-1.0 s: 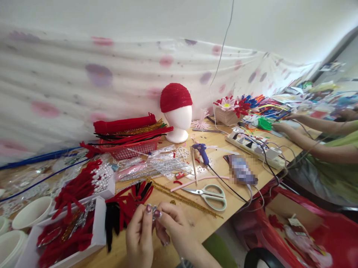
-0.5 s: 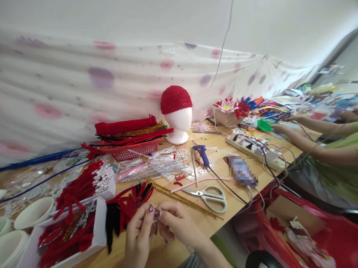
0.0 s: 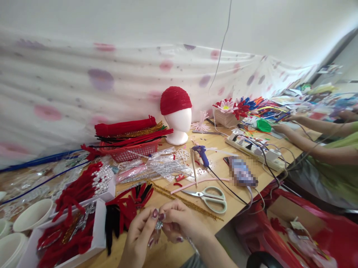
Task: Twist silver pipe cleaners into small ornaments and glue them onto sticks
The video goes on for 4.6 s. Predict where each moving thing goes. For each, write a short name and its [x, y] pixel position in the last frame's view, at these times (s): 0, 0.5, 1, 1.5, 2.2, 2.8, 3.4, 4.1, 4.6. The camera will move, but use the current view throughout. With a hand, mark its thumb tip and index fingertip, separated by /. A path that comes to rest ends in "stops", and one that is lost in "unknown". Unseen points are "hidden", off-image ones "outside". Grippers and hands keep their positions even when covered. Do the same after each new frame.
silver pipe cleaner coil: [159, 223] [161, 220] [159, 223] [153, 213] [152, 214] [154, 214] [157, 227] [152, 214] [152, 219]
left hand: [157, 210]/[158, 228] [159, 208]/[161, 225] [158, 211]/[160, 228] [151, 204]/[153, 213] [150, 202]/[150, 217] [151, 206]/[152, 224] [155, 221]/[153, 240] [149, 212]/[151, 227] [147, 209]/[148, 228]
right hand: [159, 216]/[167, 227] [156, 218]/[167, 228] [155, 220]/[164, 233] [152, 213]/[158, 232] [153, 211]/[158, 233] [155, 210]/[157, 223] [158, 227]/[165, 231] [154, 210]/[158, 217] [151, 210]/[157, 213]

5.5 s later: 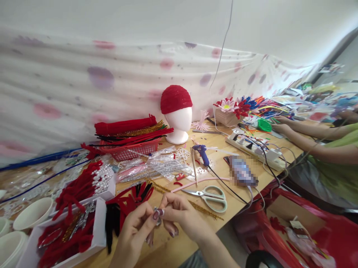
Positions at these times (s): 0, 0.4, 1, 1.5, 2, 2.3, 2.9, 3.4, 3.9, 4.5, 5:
silver pipe cleaner coil: [158, 218] [155, 208] [158, 216] [157, 206] [158, 222] [155, 211] [155, 219] [158, 215] [152, 210] [156, 223] [152, 212]
left hand: [157, 211]/[153, 229] [152, 203]/[154, 219] [157, 208]/[151, 232] [155, 204]/[154, 222] [158, 209]/[155, 229] [151, 205]/[152, 220] [152, 209]/[152, 227] [160, 210]/[154, 230] [150, 203]/[150, 222] [157, 210]/[153, 228] [147, 206]/[150, 224]
right hand: [155, 212]/[161, 214] [159, 202]/[160, 212] [156, 210]/[164, 212] [159, 203]/[162, 212] [158, 216]/[162, 219] [157, 205]/[160, 213] [155, 209]/[160, 214] [156, 215]/[162, 218] [156, 205]/[160, 214] [156, 219]/[162, 217] [155, 207]/[160, 218]

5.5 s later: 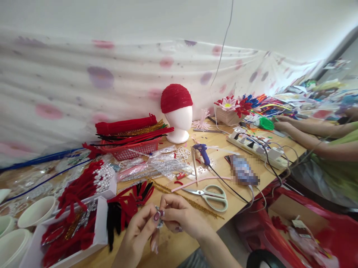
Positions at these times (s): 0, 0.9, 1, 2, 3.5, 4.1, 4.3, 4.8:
silver pipe cleaner coil: [160, 220] [158, 203] [155, 202] [141, 198] [151, 203] [150, 206] [147, 208] [146, 210]
blue hot glue gun: [202, 152] [202, 152] [202, 152] [216, 147] [194, 202] [200, 193] [212, 153] [214, 158]
left hand: [159, 212]/[156, 230] [157, 197]/[158, 213] [152, 196]/[152, 212] [138, 191]/[139, 208] [145, 195]/[146, 215] [143, 198]/[143, 220] [139, 202]/[141, 222] [141, 201]/[142, 219]
right hand: [157, 214]/[165, 214] [196, 187]/[193, 194] [204, 169]/[210, 172] [205, 151]/[205, 156] [198, 211]/[189, 209] [194, 198]/[193, 198] [206, 154]/[207, 161] [212, 168]/[216, 174]

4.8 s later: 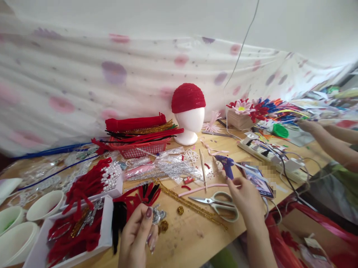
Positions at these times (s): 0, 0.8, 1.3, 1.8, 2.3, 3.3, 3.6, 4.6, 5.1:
silver pipe cleaner coil: [156, 216] [160, 217] [161, 222] [164, 228] [163, 228] [168, 220] [169, 219] [168, 228] [168, 223]
wooden stick: [203, 170] [205, 163] [159, 206] [160, 215] [157, 219] [162, 232] [163, 234] [164, 218] [165, 224]
left hand: [152, 206]/[150, 225] [155, 209]/[152, 228] [162, 215]/[158, 226] [162, 217]/[156, 228] [165, 216]/[158, 224] [163, 209]/[158, 227] [166, 210]/[161, 228] [170, 217]/[161, 227] [167, 211]/[162, 229]
right hand: [223, 174]/[226, 180] [211, 181]/[206, 177] [181, 208]/[182, 220] [182, 216]/[183, 228] [178, 221]/[180, 227] [178, 221]/[181, 221] [179, 221]/[184, 220] [182, 217]/[182, 230] [180, 220]/[182, 220]

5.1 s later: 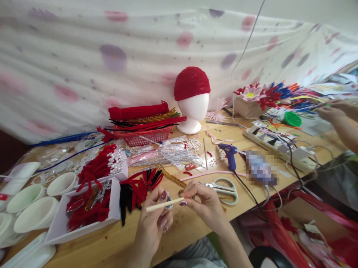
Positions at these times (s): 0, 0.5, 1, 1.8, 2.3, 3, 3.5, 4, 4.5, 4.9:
silver pipe cleaner coil: [168, 203] [169, 202] [170, 203] [167, 202] [166, 200] [169, 208] [162, 208] [160, 201] stops
wooden stick: [166, 204] [166, 206] [167, 207] [164, 204] [161, 207] [164, 196] [159, 200] [154, 204] [151, 213] [154, 212]
left hand: [167, 192]/[163, 208] [167, 191]/[161, 208] [167, 193]/[163, 209] [162, 192]/[161, 207] [164, 193]/[162, 205] [169, 199]/[165, 207] [162, 197]/[156, 211] [158, 194]/[154, 209] [157, 191]/[153, 209] [160, 192]/[155, 208]
right hand: [180, 200]/[182, 201] [179, 200]/[184, 201] [179, 200]/[187, 204] [176, 199]/[184, 206] [177, 198]/[183, 209] [180, 198]/[181, 216] [175, 205]/[173, 219] [171, 205]/[171, 218] [170, 210]/[168, 216] [171, 208]/[170, 215]

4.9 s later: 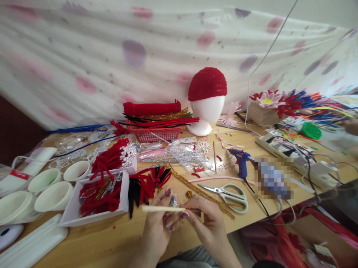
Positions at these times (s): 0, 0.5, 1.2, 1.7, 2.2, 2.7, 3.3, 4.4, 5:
silver pipe cleaner coil: [173, 201] [177, 203] [179, 204] [182, 204] [178, 198] [162, 192] [157, 195] [181, 196] [183, 193]
wooden stick: [165, 209] [176, 213] [181, 220] [211, 238] [210, 239] [262, 223] [218, 139] [213, 158] [213, 158]
left hand: [175, 190]/[166, 206] [178, 194]/[170, 208] [177, 193]/[174, 210] [178, 193]/[173, 213] [173, 192]/[174, 209] [160, 184]/[157, 202] [156, 189]/[152, 206] [180, 189]/[178, 207] [185, 190]/[183, 212]
right hand: [183, 208]/[181, 215] [190, 211]/[188, 216] [188, 215]/[189, 213] [183, 206]/[180, 194] [184, 203]/[181, 195] [212, 188]/[211, 205] [206, 145]/[211, 159] [189, 202]/[182, 196] [190, 194]/[187, 191]

